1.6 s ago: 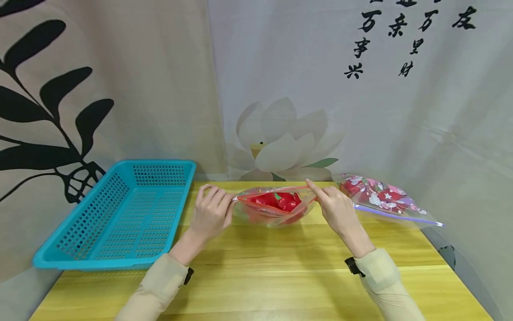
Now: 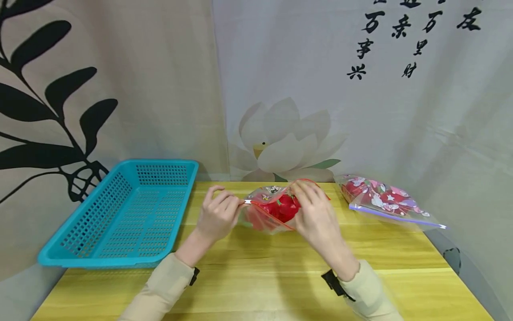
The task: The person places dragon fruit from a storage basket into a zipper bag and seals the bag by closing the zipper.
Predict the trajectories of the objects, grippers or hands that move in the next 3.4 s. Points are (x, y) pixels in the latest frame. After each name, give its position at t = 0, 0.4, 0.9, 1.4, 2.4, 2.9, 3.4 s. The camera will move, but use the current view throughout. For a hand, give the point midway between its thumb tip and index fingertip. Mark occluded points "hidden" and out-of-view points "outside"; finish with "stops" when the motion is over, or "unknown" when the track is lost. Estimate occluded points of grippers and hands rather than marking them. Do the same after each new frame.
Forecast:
clear bag with red zipper holding dragon fruit: (274, 209) (287, 208) (288, 208) (285, 207) (270, 211) (270, 214) (266, 220)
left hand: (238, 201) (239, 204) (240, 206) (235, 203) (223, 199) (216, 210) (212, 231)
right hand: (292, 196) (243, 206) (244, 209) (252, 207) (299, 205) (316, 211) (316, 227)

